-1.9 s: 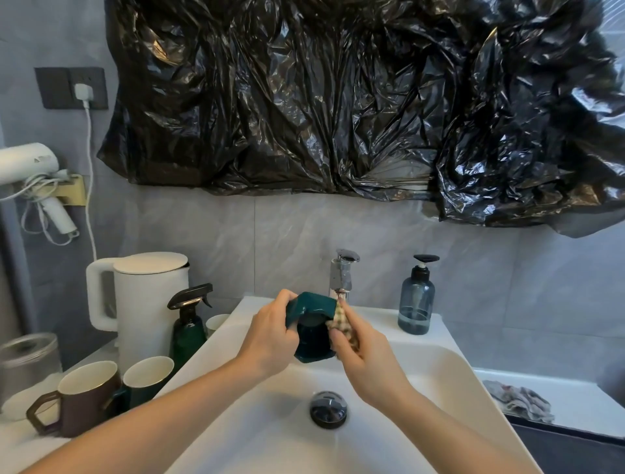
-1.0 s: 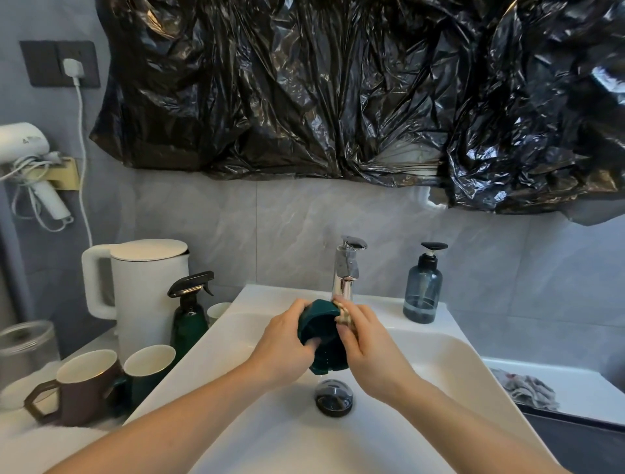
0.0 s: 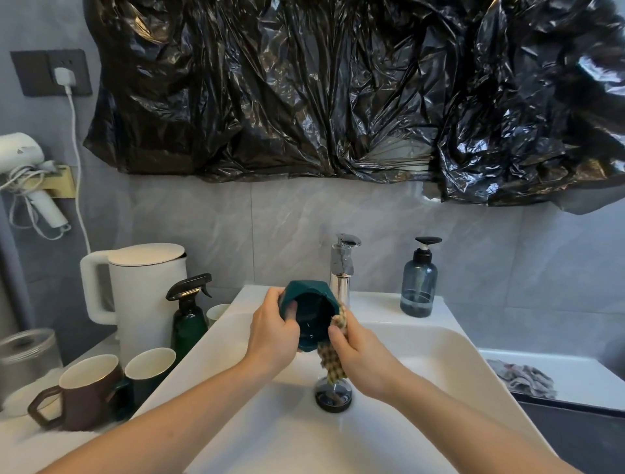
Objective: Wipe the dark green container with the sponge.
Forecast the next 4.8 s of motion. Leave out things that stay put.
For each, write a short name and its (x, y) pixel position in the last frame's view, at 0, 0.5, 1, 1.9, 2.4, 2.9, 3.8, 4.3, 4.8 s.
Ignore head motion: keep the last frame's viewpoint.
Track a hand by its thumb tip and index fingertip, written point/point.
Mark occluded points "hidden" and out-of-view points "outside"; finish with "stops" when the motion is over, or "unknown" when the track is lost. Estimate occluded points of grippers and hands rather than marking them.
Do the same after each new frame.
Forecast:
dark green faceted container: (310, 315) (319, 341) (315, 331) (323, 328) (314, 322) (318, 329) (316, 322) (317, 323) (310, 312)
checkered sponge cloth: (333, 352) (334, 316) (336, 313) (345, 307) (339, 309) (338, 306) (341, 329) (340, 339) (335, 347)
left hand: (292, 300)/(295, 294) (318, 341)/(316, 317) (305, 312)/(310, 308) (316, 322)/(316, 308) (308, 323)/(303, 305) (316, 329)/(311, 310) (310, 322)/(302, 309) (313, 323)/(307, 305) (310, 318)/(300, 294)
right hand: (328, 320)/(319, 306) (333, 323)/(323, 296) (327, 321)/(319, 290) (342, 311)/(337, 285) (333, 315)/(327, 286) (337, 315)/(326, 290) (335, 316)/(325, 291) (337, 312)/(326, 294) (331, 317)/(323, 287)

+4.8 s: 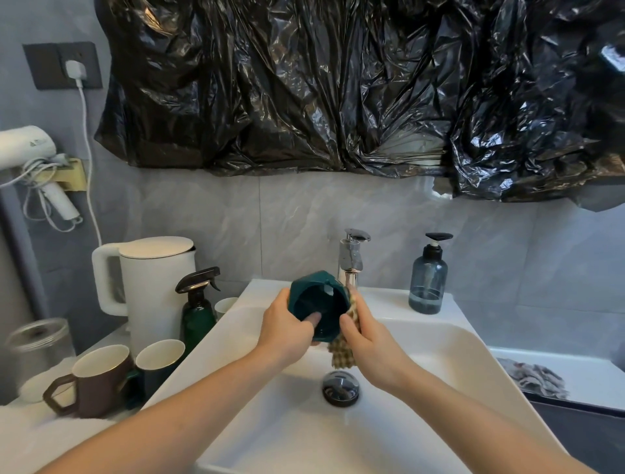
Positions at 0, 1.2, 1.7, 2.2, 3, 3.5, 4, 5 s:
dark green faceted container: (318, 307) (326, 320) (327, 319) (326, 319) (329, 329) (324, 316) (324, 320) (319, 312)
checkered sponge cloth: (344, 342) (351, 307) (348, 303) (351, 309) (352, 313) (344, 290) (350, 303) (339, 346)
left hand: (318, 312)/(308, 289) (322, 321)/(319, 298) (323, 320)/(319, 300) (319, 318)/(314, 302) (326, 321)/(324, 308) (319, 311)/(317, 299) (317, 312)/(317, 303) (315, 306)/(307, 294)
right hand: (339, 312)/(332, 282) (348, 311)/(338, 283) (343, 310)/(338, 276) (341, 317)/(334, 283) (351, 321)/(334, 292) (345, 302)/(340, 274) (344, 311)/(336, 282) (343, 312)/(331, 284)

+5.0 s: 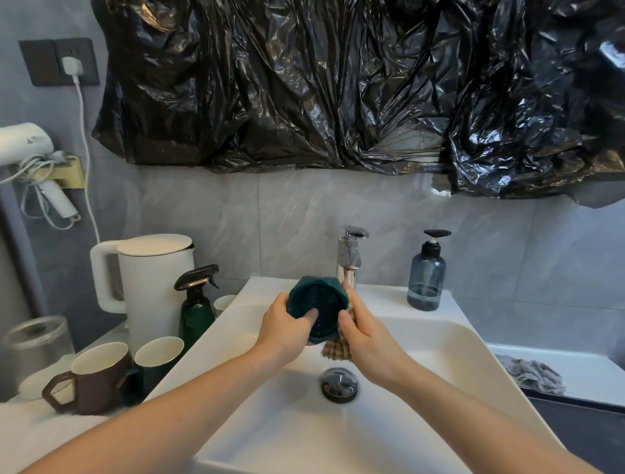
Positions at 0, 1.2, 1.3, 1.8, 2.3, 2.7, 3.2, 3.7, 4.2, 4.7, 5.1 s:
dark green faceted container: (317, 309) (322, 323) (323, 321) (321, 316) (316, 310) (322, 316) (314, 315) (331, 332) (330, 328) (289, 350) (289, 340)
checkered sponge cloth: (338, 342) (343, 366) (343, 363) (347, 300) (341, 292) (347, 293) (331, 297) (352, 372) (351, 364) (375, 396) (389, 381)
left hand: (314, 303)/(306, 291) (306, 319)/(309, 308) (309, 315)/(309, 304) (314, 314)/(314, 301) (320, 319)/(325, 315) (321, 327)/(328, 324) (311, 327)/(327, 330) (322, 333)/(326, 328) (315, 319)/(313, 302) (275, 353)/(274, 325) (269, 333)/(264, 324)
right hand: (341, 309)/(330, 280) (348, 305)/(333, 319) (347, 305)/(333, 310) (344, 304)/(335, 276) (339, 309)/(336, 272) (339, 307)/(334, 278) (329, 319)/(326, 274) (363, 293)/(341, 313) (369, 301)/(350, 322) (390, 350)/(368, 362) (406, 341)/(382, 350)

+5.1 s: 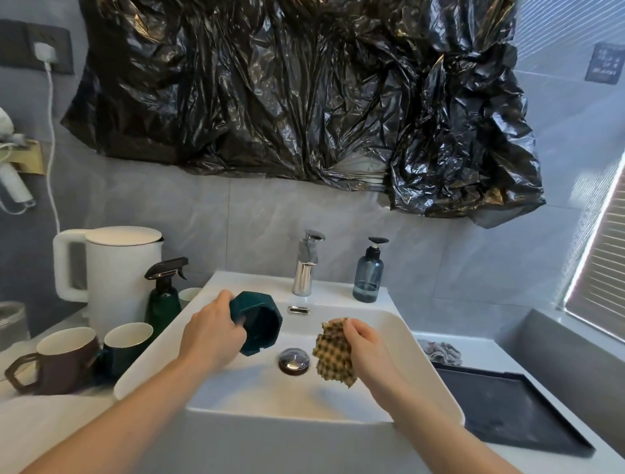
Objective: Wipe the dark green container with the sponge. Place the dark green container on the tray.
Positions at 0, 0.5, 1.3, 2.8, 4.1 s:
dark green faceted container: (256, 322) (222, 316) (280, 323) (477, 397) hidden
checkered sponge cloth: (335, 352) (280, 291) (263, 283) stops
round brown container: hidden hidden hidden outside (402, 362)
left hand: (238, 316)/(234, 308) (205, 315)/(200, 311) (271, 318)/(273, 321) (355, 379)/(347, 391) (335, 325)/(347, 358)
right hand: (349, 320)/(331, 327) (282, 276)/(271, 272) (305, 310)/(302, 311) (506, 392)/(502, 397) (438, 357)/(418, 347)

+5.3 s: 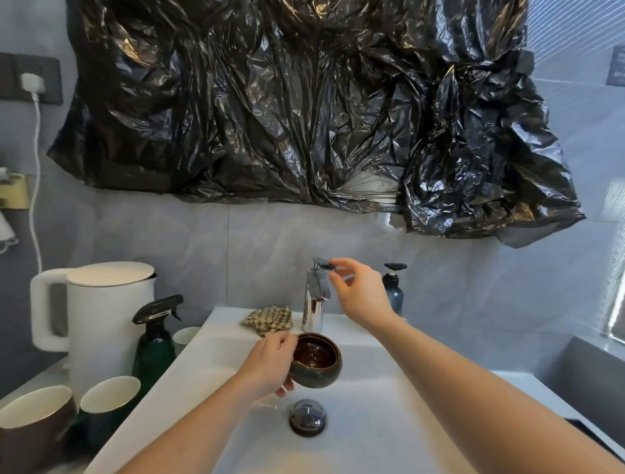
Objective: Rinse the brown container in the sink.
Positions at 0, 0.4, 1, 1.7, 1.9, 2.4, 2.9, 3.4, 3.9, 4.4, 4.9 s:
round brown container: (314, 360) (317, 363) (318, 362) (316, 372) (316, 370) (319, 374) (320, 373) (319, 369) (318, 367) stops
left hand: (292, 333)/(297, 343) (292, 336)/(295, 355) (290, 337)/(294, 357) (290, 351)/(292, 369) (290, 347)/(293, 362) (282, 361)/(290, 372) (288, 362)/(292, 385) (291, 353)/(300, 361) (291, 347)/(299, 347) (294, 348)/(303, 338) (297, 347)/(305, 335)
right hand: (332, 269)/(332, 259) (330, 258)/(329, 253) (360, 290)/(356, 289) (340, 352)/(329, 367) (339, 358)/(327, 363) (344, 366)/(334, 382) (346, 364)/(334, 378) (347, 361)/(335, 363) (346, 357)/(333, 354) (348, 355)/(334, 345) (344, 357)/(338, 345)

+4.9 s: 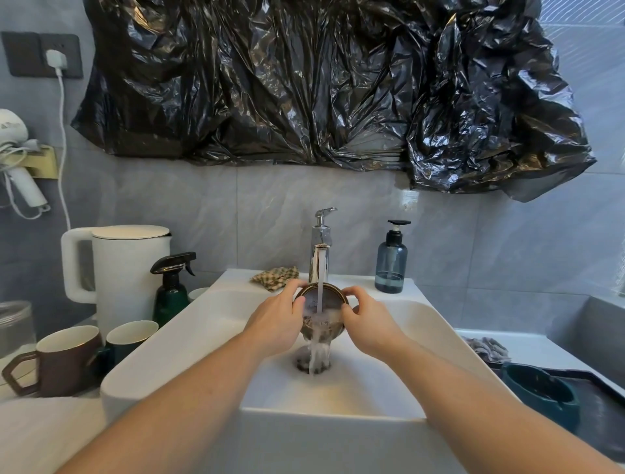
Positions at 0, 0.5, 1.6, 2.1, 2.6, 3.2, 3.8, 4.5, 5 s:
left hand: (301, 292)/(309, 283) (299, 292)/(307, 289) (294, 294)/(302, 303) (295, 297)/(310, 303) (297, 293)/(307, 287) (296, 294)/(308, 282) (302, 289)/(307, 275) (296, 293)/(305, 287) (296, 285)/(300, 279)
right hand: (346, 301)/(340, 292) (346, 303)/(339, 300) (346, 295)/(338, 311) (350, 298)/(340, 315) (349, 297)/(335, 301) (344, 293)/(337, 288) (342, 304)/(342, 299) (345, 288)/(338, 296) (341, 294)/(336, 297)

